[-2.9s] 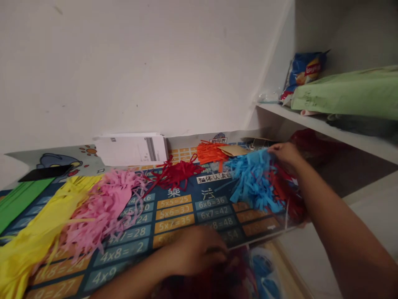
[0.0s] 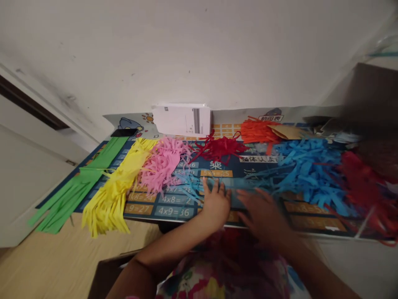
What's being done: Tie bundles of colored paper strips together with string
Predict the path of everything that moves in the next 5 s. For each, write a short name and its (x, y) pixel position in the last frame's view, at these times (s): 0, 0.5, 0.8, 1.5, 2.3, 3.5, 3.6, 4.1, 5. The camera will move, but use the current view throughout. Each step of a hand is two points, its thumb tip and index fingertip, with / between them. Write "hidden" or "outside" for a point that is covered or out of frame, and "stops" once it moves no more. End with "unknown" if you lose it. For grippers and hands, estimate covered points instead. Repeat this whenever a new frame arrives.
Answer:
blue fringed paper sheet: (233, 188) (229, 184) (229, 183) (230, 185) (230, 182) (228, 181) (228, 181) (231, 180) (228, 179)
left hand: (229, 201)/(230, 191) (224, 203)/(230, 190) (221, 185)/(220, 186) (222, 182)/(219, 184) (226, 193)/(223, 188) (219, 179)/(215, 183) (219, 179)/(215, 183) (222, 184)/(225, 184) (216, 180)/(216, 181)
right hand: (251, 206)/(245, 198) (238, 196)/(234, 196) (240, 185)/(242, 189) (238, 182)/(244, 187) (244, 192)/(235, 187) (239, 179)/(243, 181) (239, 179)/(243, 181) (244, 178)/(240, 175) (242, 178)/(243, 180)

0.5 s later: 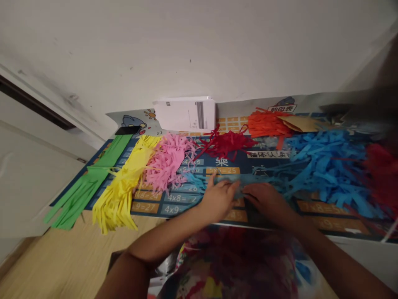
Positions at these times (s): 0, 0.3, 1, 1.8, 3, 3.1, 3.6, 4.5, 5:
left hand: (232, 204)/(237, 189) (228, 184)/(227, 185) (229, 181)/(225, 182) (233, 192)/(230, 187) (225, 177)/(221, 181) (225, 177)/(221, 181) (228, 182)/(231, 182) (222, 178)/(222, 179) (223, 177)/(221, 179)
right hand: (246, 196)/(242, 195) (248, 184)/(250, 188) (245, 180)/(252, 185) (253, 191)/(242, 185) (247, 176)/(251, 179) (247, 176)/(251, 179) (252, 176)/(247, 172) (250, 176)/(251, 178) (249, 176)/(253, 178)

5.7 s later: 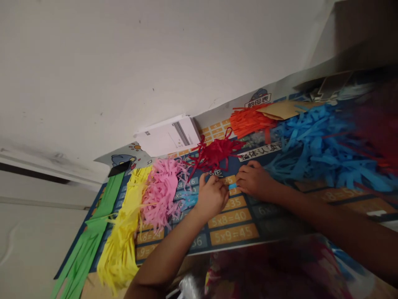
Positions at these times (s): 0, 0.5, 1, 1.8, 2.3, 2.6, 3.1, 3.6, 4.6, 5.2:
blue fringed paper sheet: (233, 187) (229, 185) (232, 189) (233, 187) (231, 205) (240, 234) (226, 245) (224, 256) (227, 254) (225, 250)
left hand: (230, 190)/(228, 191) (227, 188)/(226, 190) (221, 192)/(221, 192) (230, 194)/(233, 193) (226, 210)/(229, 208) (229, 223)/(234, 224) (230, 219)/(232, 219) (220, 208)/(220, 212) (228, 208)/(229, 212) (227, 207)/(230, 209)
right hand: (236, 184)/(239, 186) (236, 183)/(238, 186) (246, 184)/(248, 186) (239, 188)/(239, 191) (231, 206)/(231, 206) (230, 225)/(240, 222) (230, 212)/(238, 214) (249, 146)/(248, 147) (258, 154)/(256, 155) (234, 207)/(233, 203)

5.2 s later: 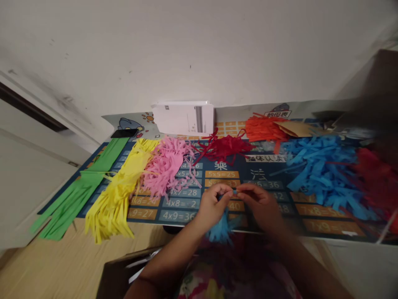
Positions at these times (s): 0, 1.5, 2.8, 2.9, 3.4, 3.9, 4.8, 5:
white string: (387, 227) (387, 227) (387, 227) (387, 227) (387, 227) (371, 208) (308, 206) (278, 200)
blue fringed paper sheet: (220, 226) (228, 225) (236, 229) (237, 227) (248, 222) (233, 225) (238, 238) (249, 244)
left hand: (232, 192)/(233, 195) (246, 210)/(247, 203) (247, 208)/(252, 209) (248, 207)/(252, 208) (262, 211)/(261, 213) (254, 211)/(250, 212) (272, 215)/(261, 215) (284, 223)/(271, 223)
right hand: (238, 194)/(237, 191) (247, 205)/(246, 208) (254, 207)/(250, 209) (255, 207)/(252, 209) (266, 208)/(262, 208) (357, 199)/(351, 202) (328, 212)/(318, 213) (278, 211)/(270, 210)

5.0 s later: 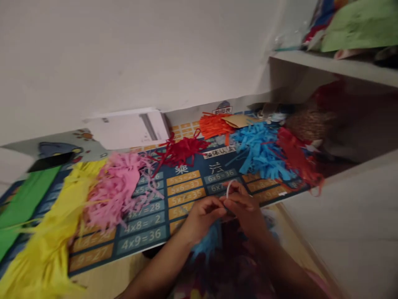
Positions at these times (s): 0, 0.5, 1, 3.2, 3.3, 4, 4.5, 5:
white string: (229, 188) (220, 205) (203, 199) (271, 172) stops
blue fringed paper sheet: (209, 239) (193, 248) (193, 230) hidden hidden (175, 260) stops
dark red fringed paper sheet: (182, 150) (182, 150) (182, 150) (178, 151) (179, 153) (186, 146) (182, 161) (182, 159)
left hand: (227, 209)/(222, 212) (215, 225)/(213, 233) (194, 201)/(193, 199) unknown
right hand: (224, 200)/(220, 200) (235, 166)/(232, 169) (207, 204)/(206, 210) (198, 155)/(195, 152) (194, 154)/(192, 152) (198, 142)/(195, 135) (188, 152)/(190, 155) (189, 155)/(190, 153)

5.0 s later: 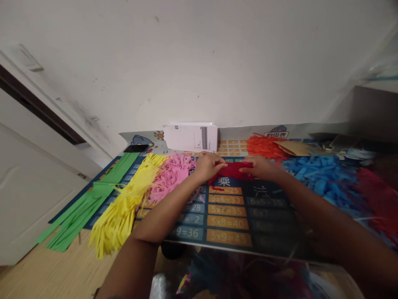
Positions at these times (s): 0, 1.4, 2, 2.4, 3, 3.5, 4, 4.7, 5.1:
dark red fringed paper sheet: (234, 171) (240, 180) (219, 171) (225, 169) (240, 194) (237, 191) (238, 190) stops
left hand: (225, 163)/(224, 164) (233, 192)/(235, 184) (206, 168)/(209, 166) (209, 179)/(214, 176) (233, 203)/(233, 205) (229, 186)/(226, 190) (229, 187)/(226, 188) (234, 198)/(233, 193) (230, 192)/(233, 187)
right hand: (239, 170)/(239, 167) (278, 168)/(278, 164) (207, 179)/(202, 169) unknown

